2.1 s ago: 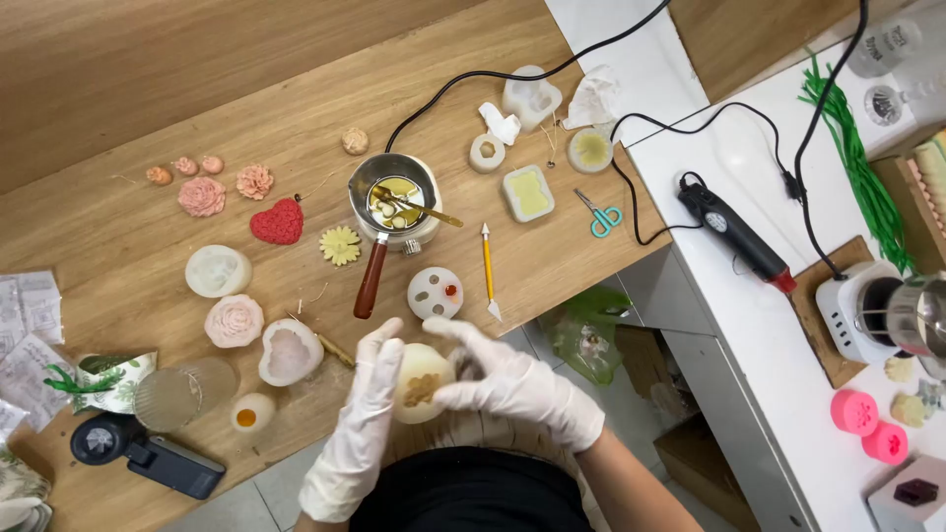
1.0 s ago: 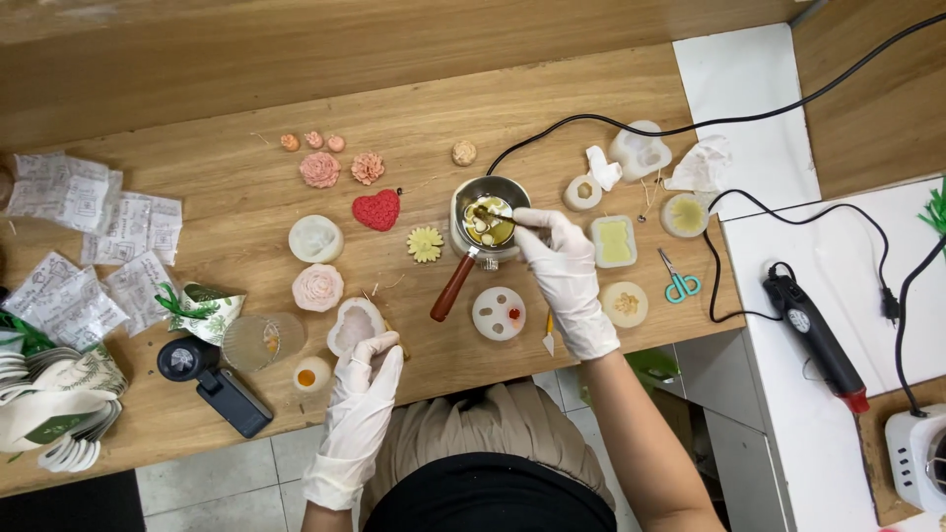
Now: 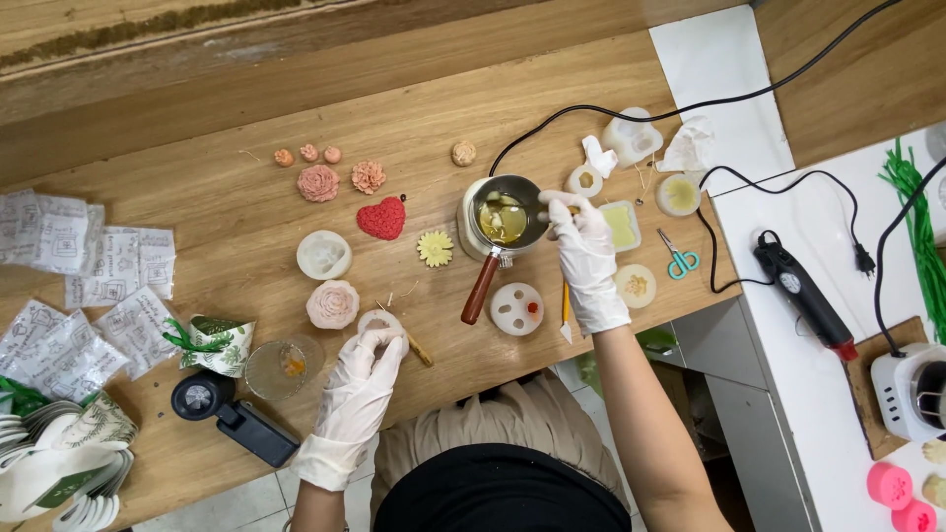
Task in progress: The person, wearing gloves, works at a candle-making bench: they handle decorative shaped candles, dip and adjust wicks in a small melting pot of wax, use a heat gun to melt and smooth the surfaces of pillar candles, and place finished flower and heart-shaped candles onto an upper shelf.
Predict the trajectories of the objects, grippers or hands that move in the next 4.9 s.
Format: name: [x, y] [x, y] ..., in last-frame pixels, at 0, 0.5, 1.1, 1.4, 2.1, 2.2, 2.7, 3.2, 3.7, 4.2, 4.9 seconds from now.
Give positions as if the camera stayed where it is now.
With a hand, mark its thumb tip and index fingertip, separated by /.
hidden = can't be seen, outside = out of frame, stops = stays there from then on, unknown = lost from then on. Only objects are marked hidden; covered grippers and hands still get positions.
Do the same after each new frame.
gold spoon: [526, 207] [552, 209] [557, 202] [556, 206] [555, 215] [551, 206] [562, 205] [545, 194] [564, 199] [553, 201] [553, 201]
steel melting pot with wooden handle: [508, 213] [508, 213] [521, 209] [522, 208] [527, 210] [525, 211] [522, 211] [523, 207] [534, 188] stops
left hand: [399, 348]/[398, 339] [488, 285]/[458, 272] [503, 285]/[487, 291] [501, 286]/[482, 289] [504, 286]/[481, 290] [503, 288]/[483, 293] [502, 289]/[477, 290] [502, 292]/[481, 291] [491, 313]/[427, 270] [407, 365]/[355, 254] [441, 306]/[470, 325]
right hand: [554, 202]/[543, 199] [567, 189]/[557, 194] [567, 183]/[558, 191] [560, 187]/[551, 194] [558, 199]/[549, 203] [551, 197]/[540, 197] [566, 190]/[555, 197] [552, 189]/[537, 186] [571, 211]/[562, 193] [571, 348]/[562, 336] [555, 354]/[557, 347]

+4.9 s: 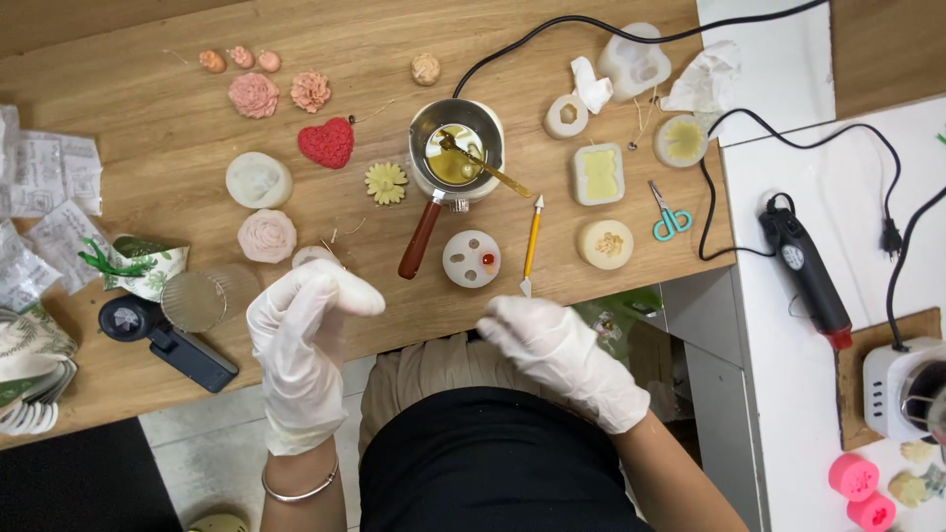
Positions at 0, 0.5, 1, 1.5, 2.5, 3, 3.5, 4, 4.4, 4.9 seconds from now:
left hand: [317, 283]/[360, 303] [300, 324]/[327, 373] [452, 288]/[442, 291] [463, 253]/[447, 261] [451, 256]/[453, 255] [450, 250]/[447, 245] [470, 248]/[455, 247] [437, 270]/[442, 258] [223, 333]/[259, 319] [280, 305]/[263, 298]
right hand: [484, 329]/[491, 319] [722, 426]/[714, 447] unknown

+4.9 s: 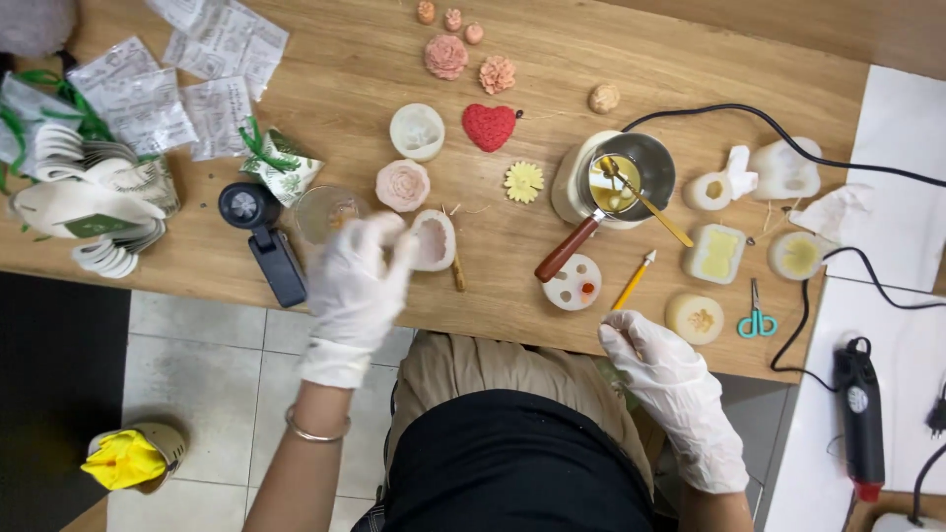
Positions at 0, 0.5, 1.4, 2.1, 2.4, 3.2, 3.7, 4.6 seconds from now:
left hand: [411, 245]/[398, 233] [559, 264]/[552, 261] [542, 249]/[541, 258] [542, 242]/[548, 254] [538, 242]/[543, 258] [528, 252]/[529, 256] [545, 253]/[533, 250] [538, 262]/[526, 255]
right hand: [606, 333]/[610, 327] [615, 330]/[616, 323] [629, 312]/[628, 306] [650, 310]/[648, 303] [655, 310]/[653, 303] stops

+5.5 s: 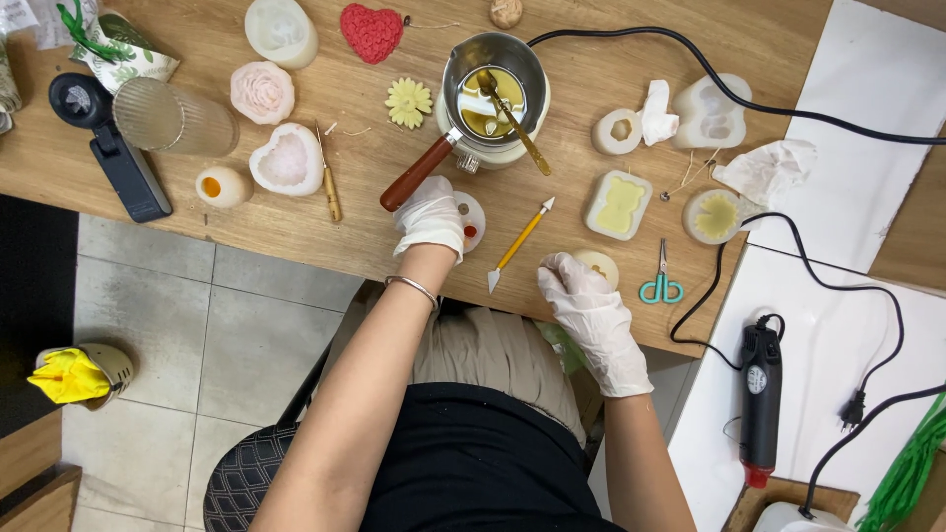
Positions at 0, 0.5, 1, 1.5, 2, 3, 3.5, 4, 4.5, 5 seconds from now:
left hand: [446, 196]/[448, 206] [445, 215]/[433, 197] [321, 244]/[330, 242] [134, 140]/[117, 139] [410, 234]/[402, 231] [436, 220]/[437, 213] [437, 217]/[437, 209] [449, 224]/[437, 211] [341, 225]/[345, 223] [138, 80]/[68, 21]
right hand: [542, 272]/[545, 267] [541, 272]/[546, 267] [534, 277]/[541, 273] [468, 271]/[479, 264] [471, 289]/[481, 282] [492, 287]/[498, 284] [501, 290]/[506, 284] [503, 287]/[509, 279] [504, 290]/[513, 279] [465, 292]/[477, 282]

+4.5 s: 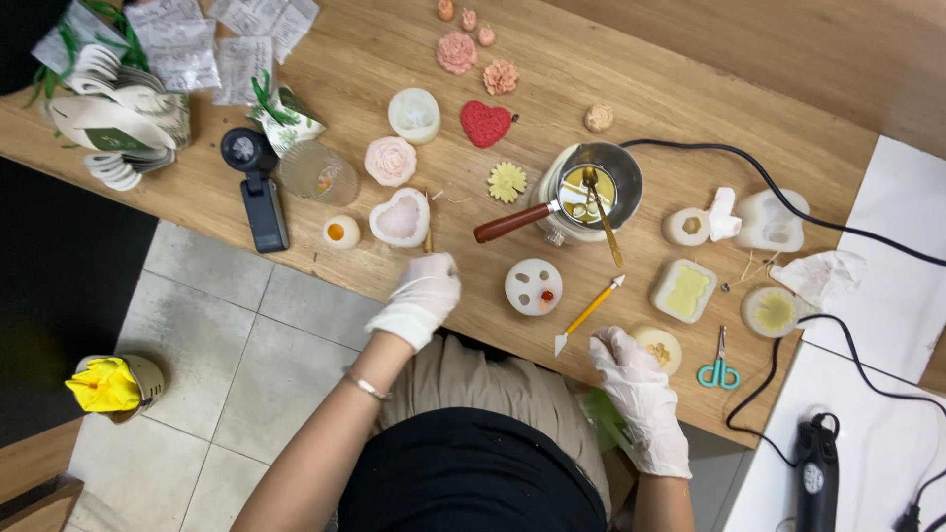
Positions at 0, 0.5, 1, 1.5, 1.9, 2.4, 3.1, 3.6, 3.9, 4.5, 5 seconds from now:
large pink peony candle: [457, 52] [457, 52] [479, 65] [465, 82] [463, 146] [507, 177] [548, 177] [574, 181] [822, 113] outside outside
left hand: [452, 269]/[452, 269] [355, 139]/[321, 95] [486, 98]/[463, 34] [483, 116]/[469, 50] [473, 200]/[474, 85] [475, 178]/[508, 131] [513, 185]/[557, 117] [542, 171]/[589, 119] [688, 111]/outside [565, 53]/outside [413, 139]/[391, 107]
right hand: [595, 345]/[600, 337] [560, 341]/[567, 335] [532, 371]/[542, 365] [515, 284]/[532, 262] [511, 146]/[505, 124] [562, 185]/[566, 159] [572, 202]/[613, 147] [507, 264]/[766, 123] [684, 184]/outside outside [905, 185]/outside

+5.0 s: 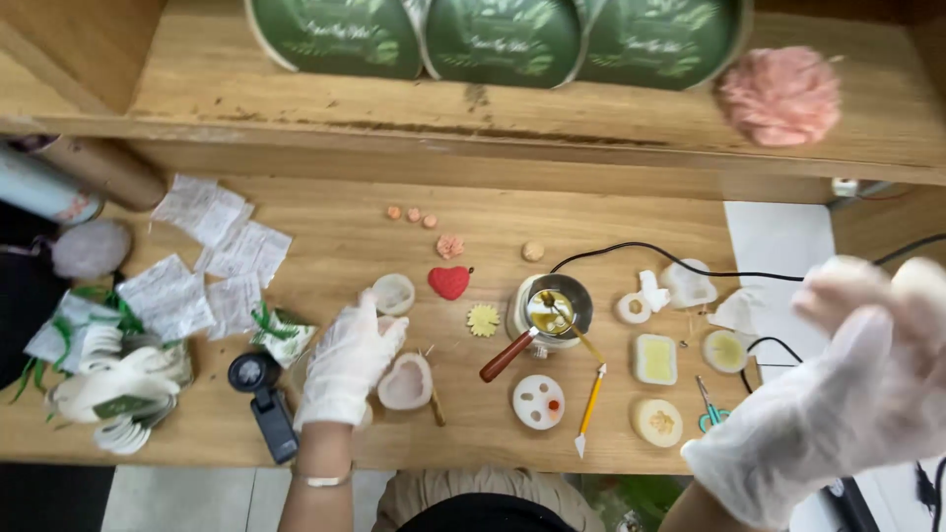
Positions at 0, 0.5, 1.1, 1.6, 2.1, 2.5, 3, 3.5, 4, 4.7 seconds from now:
small orange rosebud candle: [393, 213] [393, 213] [477, 272] [571, 331] [686, 347] [748, 374] outside outside [888, 93] [888, 93]
small pink rosebud candle: [414, 214] [414, 214] [414, 214] [414, 214] [414, 214] [414, 214] [414, 214] [414, 214] [414, 214] [459, 239]
left hand: [409, 321]/[379, 300] [418, 235]/[397, 207] [484, 288]/[475, 252] [560, 357]/[568, 295] [563, 398]/[552, 342] [533, 394]/[520, 351] [507, 391]/[496, 351] [464, 391]/[466, 354] [434, 341]/[420, 313] [412, 244]/[404, 242]
right hand: [780, 306]/[839, 286] [540, 404]/[543, 374] [524, 365]/[539, 321] [563, 341]/[571, 308] [675, 341]/[651, 304] [726, 373]/[706, 324] [902, 165]/[908, 87] [856, 149]/[855, 46] unknown

